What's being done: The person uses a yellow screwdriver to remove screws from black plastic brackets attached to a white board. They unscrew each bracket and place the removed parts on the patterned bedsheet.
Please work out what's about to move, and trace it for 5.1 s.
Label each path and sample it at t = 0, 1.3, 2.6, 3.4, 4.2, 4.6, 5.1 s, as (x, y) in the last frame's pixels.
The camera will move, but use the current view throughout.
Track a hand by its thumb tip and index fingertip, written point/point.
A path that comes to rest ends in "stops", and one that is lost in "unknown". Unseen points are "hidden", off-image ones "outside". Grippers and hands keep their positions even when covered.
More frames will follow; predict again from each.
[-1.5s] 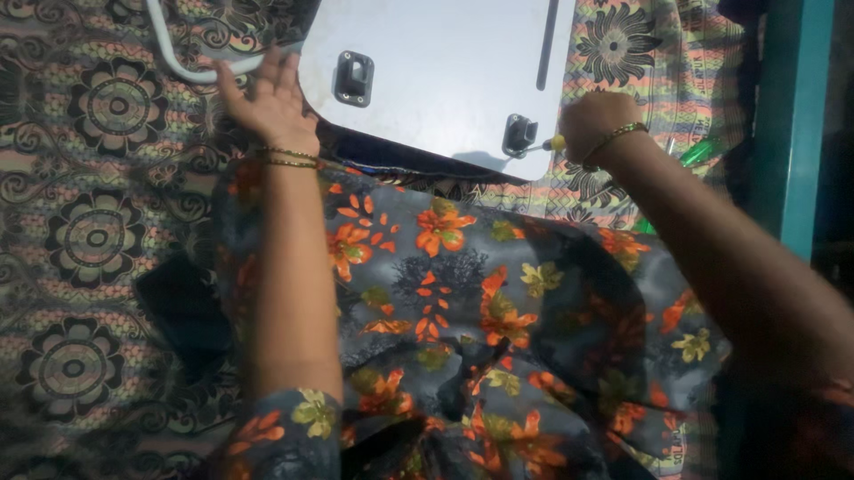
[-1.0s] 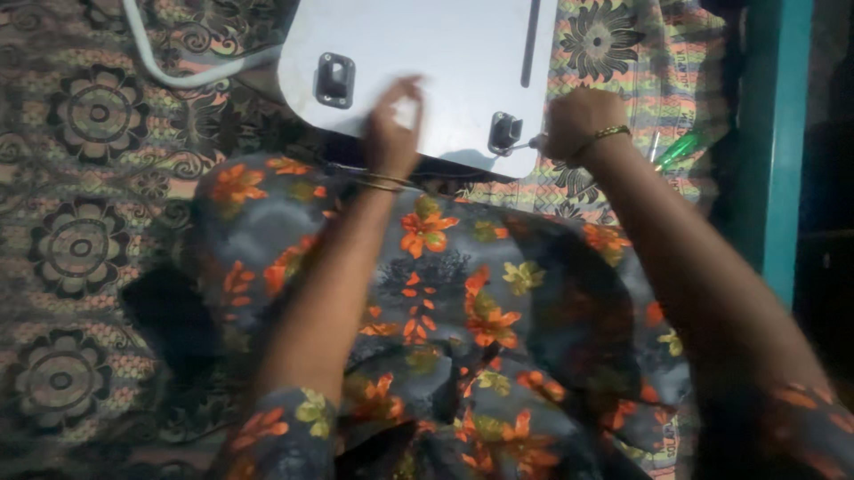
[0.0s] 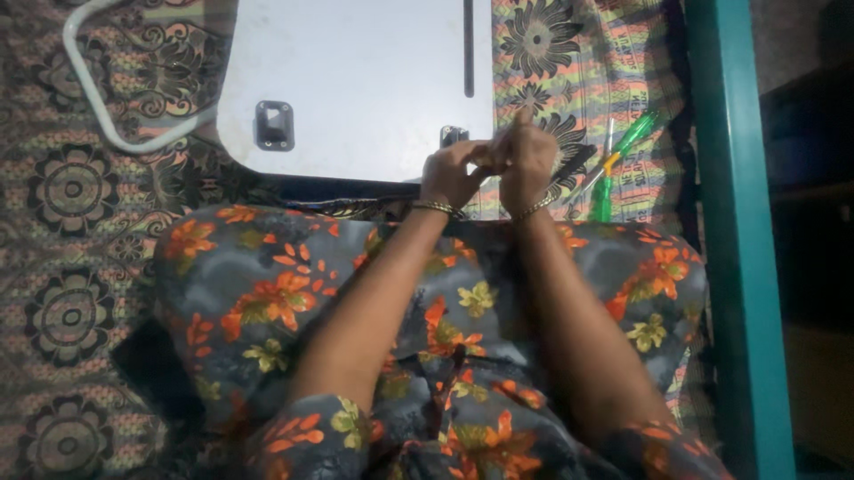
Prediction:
yellow screwdriver: (495, 155) (486, 141) (520, 122) (489, 132) (483, 141) (495, 136) (496, 139)
left hand: (493, 167)/(490, 149) (432, 149)/(436, 138) (496, 136)/(507, 119) (488, 141)/(487, 139) (485, 152)/(481, 138) (493, 153)/(492, 119) (495, 157)/(483, 136)
right hand: (526, 119)/(507, 158) (508, 116)/(507, 112) (508, 119)/(529, 111) (479, 141)/(484, 115) (480, 141)/(480, 128) (502, 131)/(509, 116) (494, 137)/(506, 118)

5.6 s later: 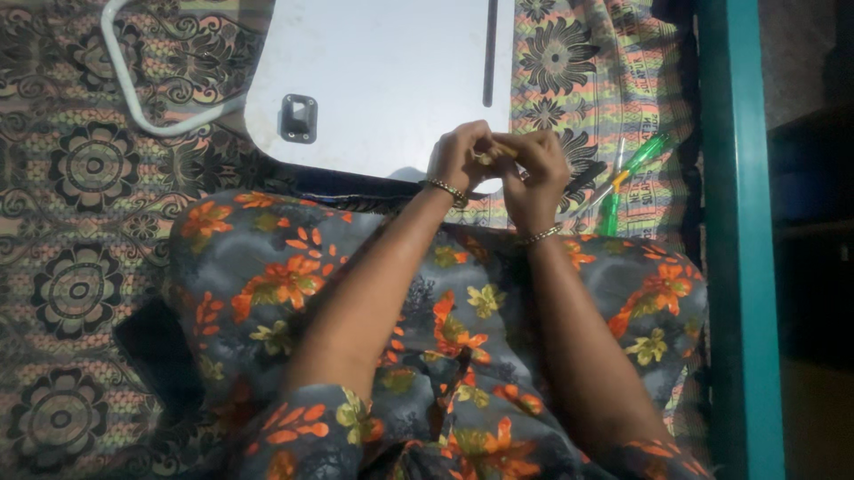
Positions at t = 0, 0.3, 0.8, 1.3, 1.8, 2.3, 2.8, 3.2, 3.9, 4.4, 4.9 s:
yellow screwdriver: (502, 148) (508, 146) (495, 146) (483, 154) (471, 163) (417, 150) (415, 154) (413, 153) (418, 158) (439, 176) (439, 176)
left hand: (499, 158)/(489, 149) (499, 156)/(503, 137) (504, 160)/(502, 128) (498, 171)/(496, 149) (485, 167)/(464, 157) (424, 145)/(418, 137) (414, 144)/(413, 137) (408, 143)/(407, 136) (412, 149)/(414, 140) (449, 165)/(450, 164) (450, 166)/(449, 166)
right hand: (501, 153)/(500, 137) (514, 145)/(510, 124) (503, 149)/(503, 129) (491, 159)/(482, 138) (470, 170)/(460, 150) (498, 162)/(499, 157) (480, 158)/(493, 164) (484, 157)/(491, 165) (502, 156)/(498, 155) (473, 158)/(468, 159) (461, 163)/(460, 163)

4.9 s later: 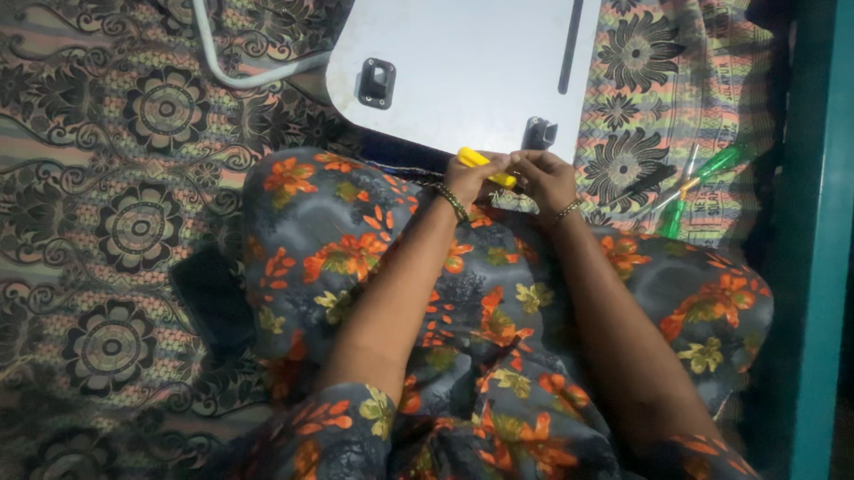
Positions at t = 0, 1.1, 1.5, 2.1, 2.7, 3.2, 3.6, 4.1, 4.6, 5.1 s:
yellow screwdriver: (491, 169) (533, 134) (559, 103) (566, 106) (562, 104) (613, 91) (624, 111) (611, 81) (609, 78) (604, 82)
left hand: (503, 161)/(502, 160) (330, 57)/(330, 55) (273, 28)/(272, 31) (278, 27)/(278, 25) (270, 28)/(272, 22) outside (474, 94)/(480, 90) (503, 127)/(510, 122) (505, 124)/(514, 123) (497, 86)/(506, 81)
right hand: (517, 159)/(515, 158) (527, 158)/(535, 145) (552, 119)/(549, 111) (567, 111)/(568, 100) (565, 110)/(566, 98) (627, 77)/(621, 82) (627, 111)/(647, 98) (605, 81)/(628, 71) (607, 76)/(632, 64) (603, 78)/(628, 70)

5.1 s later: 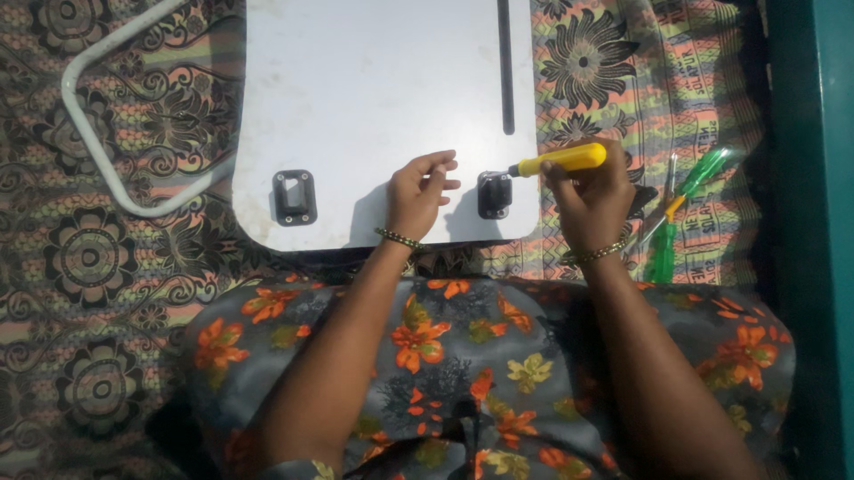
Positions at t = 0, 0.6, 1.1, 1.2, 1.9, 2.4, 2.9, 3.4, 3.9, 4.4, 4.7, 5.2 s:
yellow screwdriver: (552, 161) (540, 163) (545, 159) (549, 160) (552, 163) (552, 154) (556, 156) (551, 152) (568, 154) (560, 154) (564, 152) (552, 160)
left hand: (442, 167)/(450, 155) (416, 155)/(423, 140) (532, 158)/(538, 137) (568, 170)/(577, 142) (559, 165)/(569, 151) (566, 160)/(558, 147) (582, 163)/(559, 153) (569, 162)/(592, 139) (573, 156)/(576, 137) (528, 131)/(517, 118) (326, 136)/(327, 131) (214, 157)/(256, 144)
right hand: (551, 158)/(576, 145) (528, 169)/(545, 146) (531, 169)/(547, 147) (529, 179)/(542, 149) (542, 165)/(557, 167) (547, 164)/(554, 143) (545, 158)/(553, 146) (537, 163)/(557, 134) (551, 152)/(574, 142) (565, 145)/(586, 127) (580, 135)/(604, 112) (539, 160)/(546, 145)

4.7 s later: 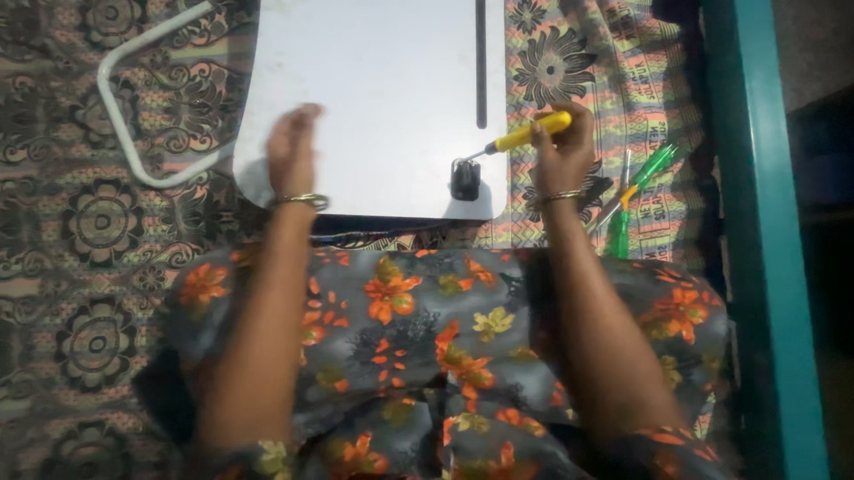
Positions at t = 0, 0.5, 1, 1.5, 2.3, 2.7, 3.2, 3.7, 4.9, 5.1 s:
yellow screwdriver: (520, 137) (507, 141) (512, 133) (559, 132) (536, 137) (523, 131) (529, 132) (536, 134) (535, 140) (537, 141)
left hand: (307, 112)/(310, 113) (209, 135)/(249, 128) (198, 139)/(242, 129) (188, 140)/(215, 100) (216, 158)/(231, 127) (226, 145)/(243, 138) (255, 175)/(260, 153) (266, 141)/(284, 115) (203, 182)/(245, 157) (190, 198)/(238, 156)
right hand: (534, 122)/(554, 102) (497, 143)/(501, 127) (513, 130)/(542, 99) (592, 111)/(615, 102) (561, 122)/(571, 101) (548, 115)/(558, 93) (553, 111)/(567, 87) (568, 114)/(589, 97) (554, 122)/(576, 107) (564, 124)/(589, 119)

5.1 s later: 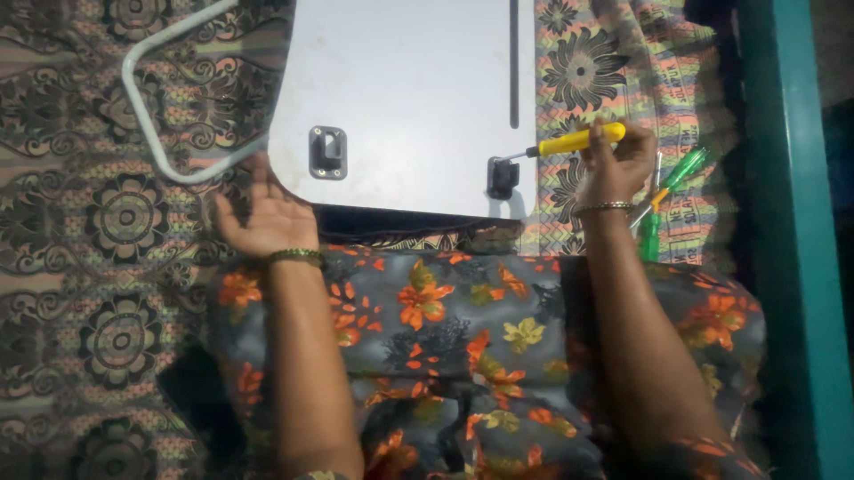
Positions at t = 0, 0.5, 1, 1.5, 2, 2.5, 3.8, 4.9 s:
yellow screwdriver: (566, 143) (583, 150) (582, 151) (586, 155) (586, 151) (579, 147) (571, 144) (563, 159)
left hand: (214, 198)/(262, 155) (217, 206)/(270, 144) (224, 212)/(271, 145) (225, 206)/(273, 140) (226, 208)/(267, 140) (220, 207)/(263, 141) (214, 210)/(255, 143) (211, 208)/(253, 140)
right hand: (595, 126)/(620, 121) (630, 133)/(645, 126) (622, 141)/(634, 124) (628, 136)/(638, 127) (629, 138)/(636, 120) (606, 127)/(618, 119) (598, 125)/(611, 107) (580, 159)/(572, 149)

